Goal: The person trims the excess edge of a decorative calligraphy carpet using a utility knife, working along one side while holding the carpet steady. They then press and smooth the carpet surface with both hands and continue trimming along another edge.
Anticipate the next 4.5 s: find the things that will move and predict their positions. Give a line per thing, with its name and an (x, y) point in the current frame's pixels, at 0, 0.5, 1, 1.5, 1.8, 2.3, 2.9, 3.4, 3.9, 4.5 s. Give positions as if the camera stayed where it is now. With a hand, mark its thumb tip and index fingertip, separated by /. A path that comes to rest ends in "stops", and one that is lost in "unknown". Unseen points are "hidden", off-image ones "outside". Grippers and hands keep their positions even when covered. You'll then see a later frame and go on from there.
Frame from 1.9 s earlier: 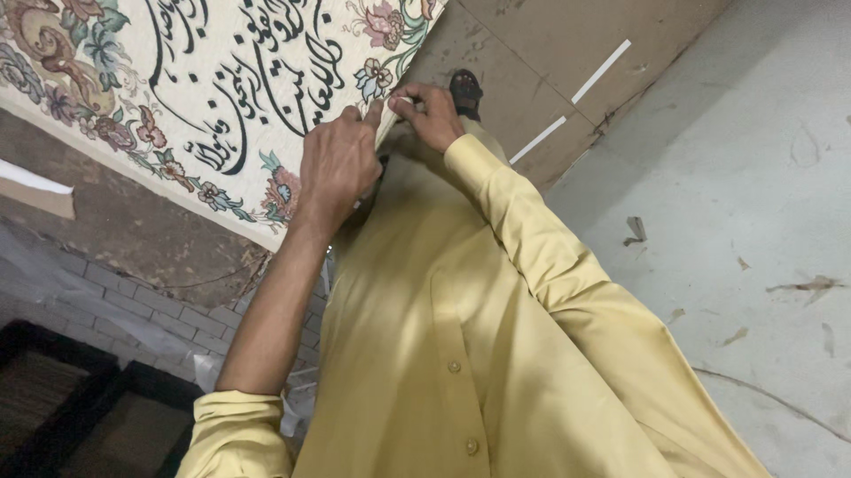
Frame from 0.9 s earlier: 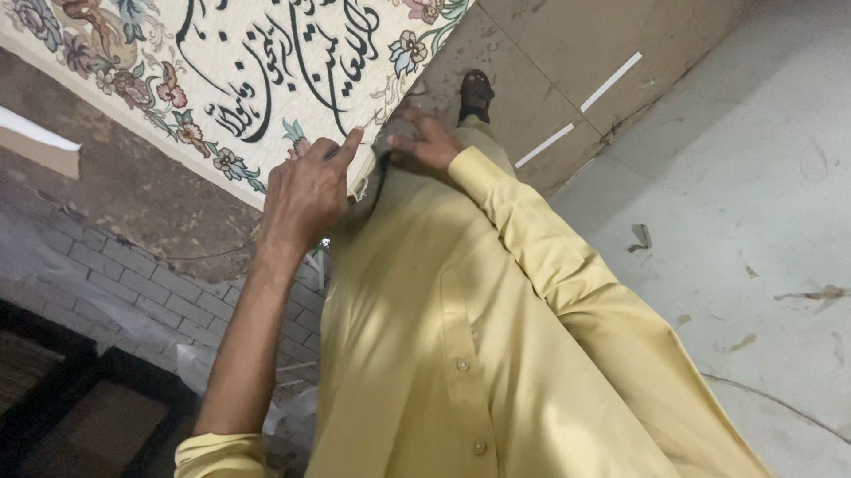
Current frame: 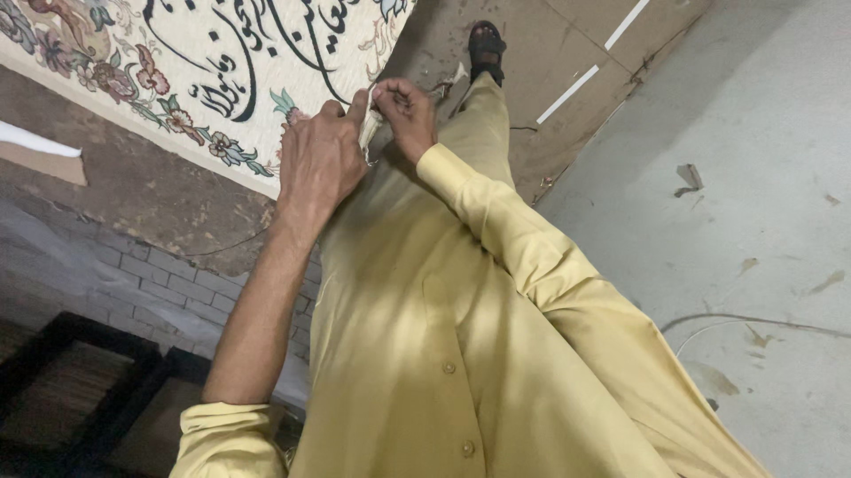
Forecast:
long frayed cream carpet strip: (370, 127) (377, 123) (366, 142) (366, 139) (369, 133) (368, 133) (389, 112) (365, 132) (373, 129) (368, 143)
left hand: (342, 129)/(358, 88) (354, 126)/(362, 83) (335, 148)/(351, 109) (340, 154)/(349, 110) (342, 149)/(351, 107) (346, 143)/(352, 104) (356, 123)/(355, 101) (345, 149)/(352, 111) (345, 140)/(355, 113) (331, 165)/(342, 122)
right hand: (379, 94)/(377, 90) (381, 89)/(379, 87) (370, 111)/(370, 111) (374, 105)/(374, 106) (372, 102)/(368, 104) (374, 102)/(372, 100) (374, 101)/(376, 97) (376, 96)/(379, 92) (384, 99)/(388, 93) (369, 117)/(372, 114)

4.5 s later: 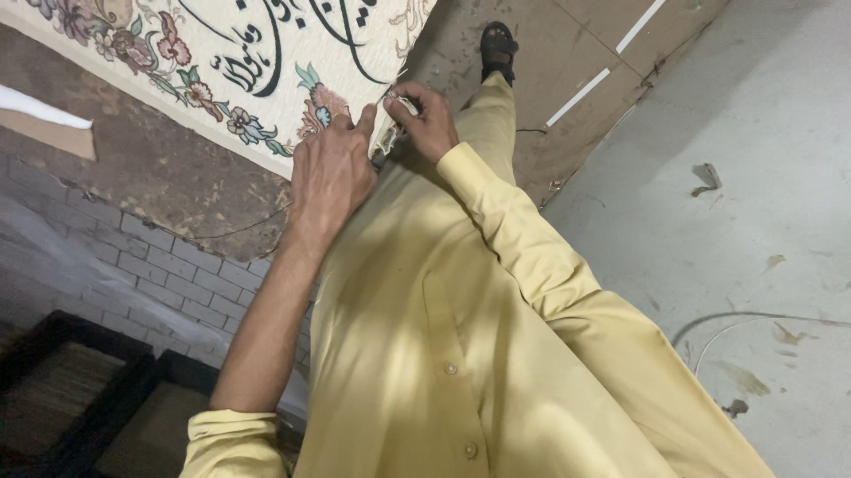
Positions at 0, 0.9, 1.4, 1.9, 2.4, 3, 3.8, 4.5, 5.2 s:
long frayed cream carpet strip: (386, 130) (399, 121) (386, 123) (389, 116) (383, 126) (401, 120) (399, 123) (390, 117) (383, 126)
left hand: (351, 147)/(364, 103) (382, 114)/(382, 88) (359, 138)/(363, 109) (354, 132)/(349, 145) (330, 165)/(357, 118) (368, 146)/(371, 111) (377, 107)/(382, 79) (348, 138)/(362, 114) (355, 145)/(360, 125)
right hand: (388, 103)/(390, 101) (395, 100)/(395, 95) (394, 97)/(396, 93) (401, 95)/(405, 90) (377, 115)/(381, 113) (391, 113)/(389, 114) (400, 89)/(398, 81) (382, 114)/(382, 118) (386, 119)/(390, 111)

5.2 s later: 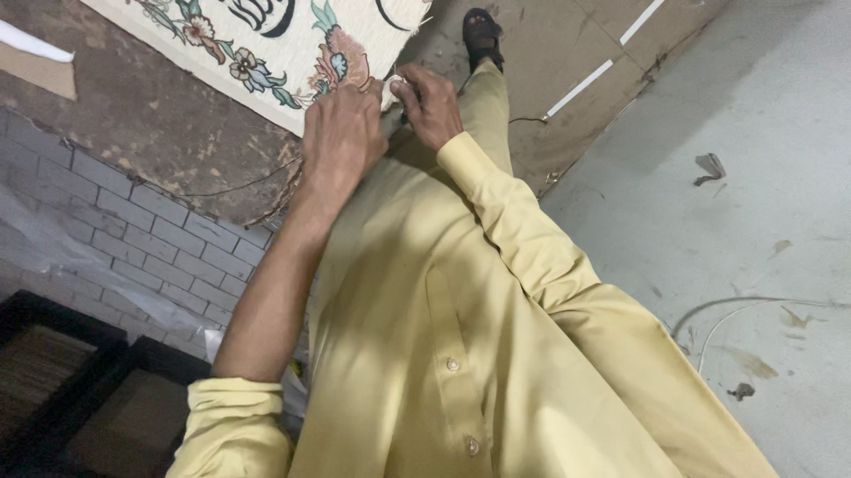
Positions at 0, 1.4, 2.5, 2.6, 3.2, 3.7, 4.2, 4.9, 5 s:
yellow utility knife: hidden hidden hidden hidden hidden hidden (302, 214) (195, 183) (196, 181)
long frayed cream carpet strip: (392, 90) (364, 132) (374, 141) (377, 139) (375, 139) (392, 126) (372, 192) (342, 128) (344, 112)
left hand: (363, 107)/(369, 87) (324, 176)/(351, 135) (324, 178)/(340, 143) (330, 180)/(340, 139) (348, 162)/(346, 144) (331, 189)/(331, 203) (330, 224)/(276, 183) (231, 176)/(178, 159) (227, 166)/(181, 151)
right hand: (396, 83)/(401, 75) (362, 134)/(365, 137) (364, 148)/(367, 139) (364, 148)/(368, 136) (367, 139)/(368, 133) (387, 135)/(388, 129) (376, 203)/(372, 190) (481, 70)/(474, 71) (501, 41)/(494, 46)

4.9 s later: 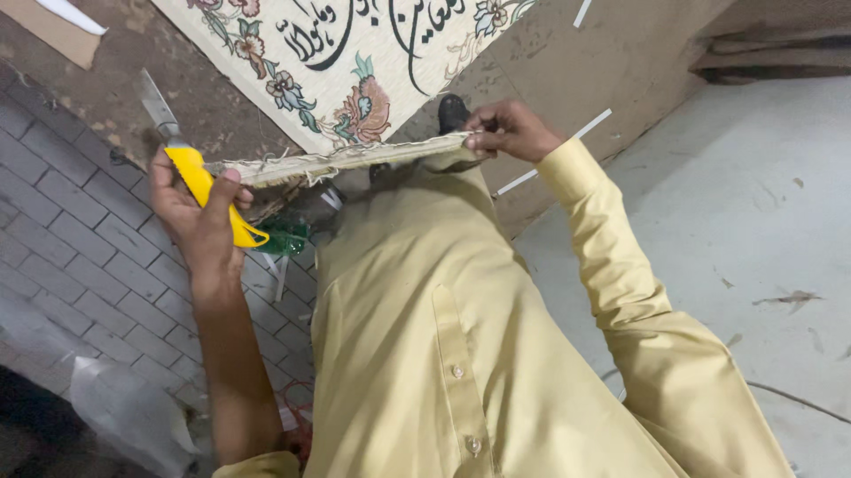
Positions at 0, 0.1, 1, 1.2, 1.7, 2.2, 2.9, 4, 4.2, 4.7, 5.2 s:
yellow utility knife: (194, 173) (189, 172) (61, 180) (50, 194) (55, 209) (41, 212) (28, 240) (121, 220) (135, 219) (126, 205) (154, 215)
long frayed cream carpet strip: (348, 158) (353, 145) (322, 136) (316, 157) (290, 129) (301, 98) (272, 109) (314, 55) (312, 53) (347, 61) (351, 59)
left hand: (233, 174)/(183, 146) (227, 165)/(182, 141) (100, 179)/(49, 164) (83, 188)/(51, 183) (44, 184)/(46, 180) (72, 211)/(16, 192) (53, 233)/(27, 228) (152, 206)/(107, 201) (160, 205)/(132, 202) (159, 199)/(122, 180) (175, 184)/(141, 212)
right hand: (472, 142)/(466, 141) (493, 125)/(486, 127) (540, 117)/(534, 117) (542, 134)/(526, 105) (549, 89)/(536, 80) outside outside outside outside outside outside

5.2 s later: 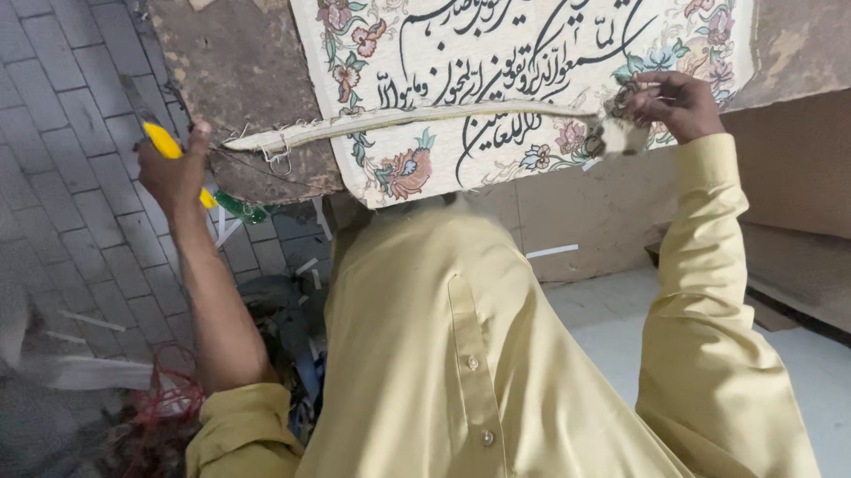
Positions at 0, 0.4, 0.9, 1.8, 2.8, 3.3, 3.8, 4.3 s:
yellow utility knife: (166, 143) (182, 155) (156, 152) (149, 147) (155, 151) (148, 150) (148, 154) (148, 157)
long frayed cream carpet strip: (412, 114) (403, 118) (398, 144) (395, 116) (388, 123) (393, 125) stops
left hand: (204, 128)/(155, 133) (223, 154)/(172, 149) (188, 152)/(122, 129) (183, 134)/(141, 125) (188, 143)/(153, 133) (183, 142)/(150, 130) (181, 145)/(149, 138) (181, 150)/(148, 139)
right hand: (638, 101)/(638, 78) (598, 142)/(624, 126) (595, 147)/(610, 139) (599, 114)/(615, 84) (597, 111)/(613, 107) (598, 108)/(626, 89) (597, 104)/(631, 82) (598, 100)/(627, 84)

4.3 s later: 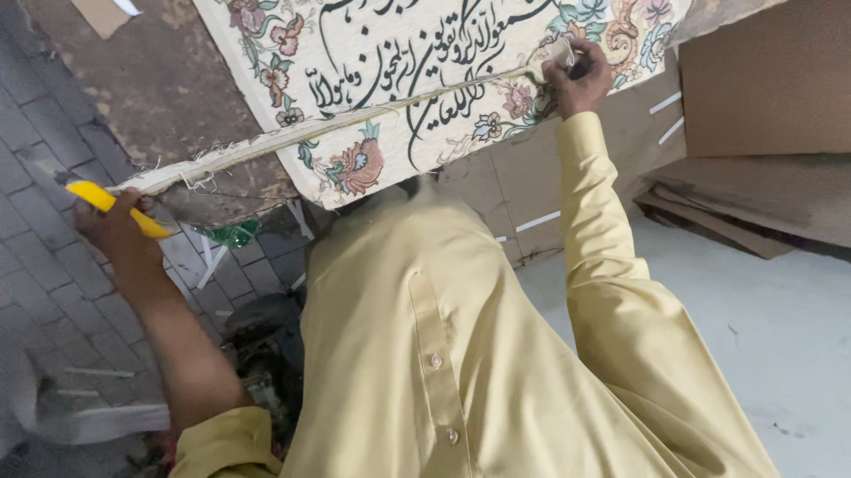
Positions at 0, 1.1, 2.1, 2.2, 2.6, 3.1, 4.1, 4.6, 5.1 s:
yellow utility knife: (101, 199) (75, 242) (29, 245) (23, 241) (40, 239) (39, 234) (61, 238) (58, 234) (62, 229)
long frayed cream carpet strip: (346, 118) (316, 148) (278, 142) (277, 140) (281, 150) (315, 160) (314, 145) (313, 145) (317, 139)
left hand: (133, 186)/(98, 181) (102, 227)/(78, 225) (59, 233)/(31, 228) (52, 232)/(21, 228) (74, 229)/(37, 221) (71, 239)/(53, 218) (94, 223)/(53, 215) (95, 230)/(50, 214) (101, 226)/(56, 215)
right hand: (544, 56)/(569, 35) (515, 55)/(533, 38) (473, 56)/(473, 53) (493, 45)/(488, 44) (497, 71)/(493, 58) (544, 78)/(538, 73) (540, 60)/(537, 63) (501, 89)/(517, 73) (453, 84)/(524, 66)

